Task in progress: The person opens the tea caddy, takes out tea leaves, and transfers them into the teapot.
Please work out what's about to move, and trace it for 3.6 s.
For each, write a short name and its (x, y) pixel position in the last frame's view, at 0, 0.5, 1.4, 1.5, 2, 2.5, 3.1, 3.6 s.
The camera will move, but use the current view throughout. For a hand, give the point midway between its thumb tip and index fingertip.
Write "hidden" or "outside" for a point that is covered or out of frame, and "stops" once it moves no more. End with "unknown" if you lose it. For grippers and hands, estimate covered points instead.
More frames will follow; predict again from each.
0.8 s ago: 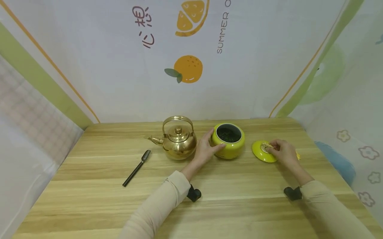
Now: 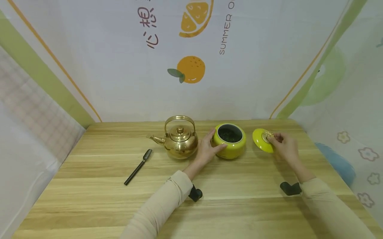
yellow tea caddy lid: (264, 140) (243, 130) (229, 132) stops
right hand: (268, 138) (247, 127) (231, 128) stops

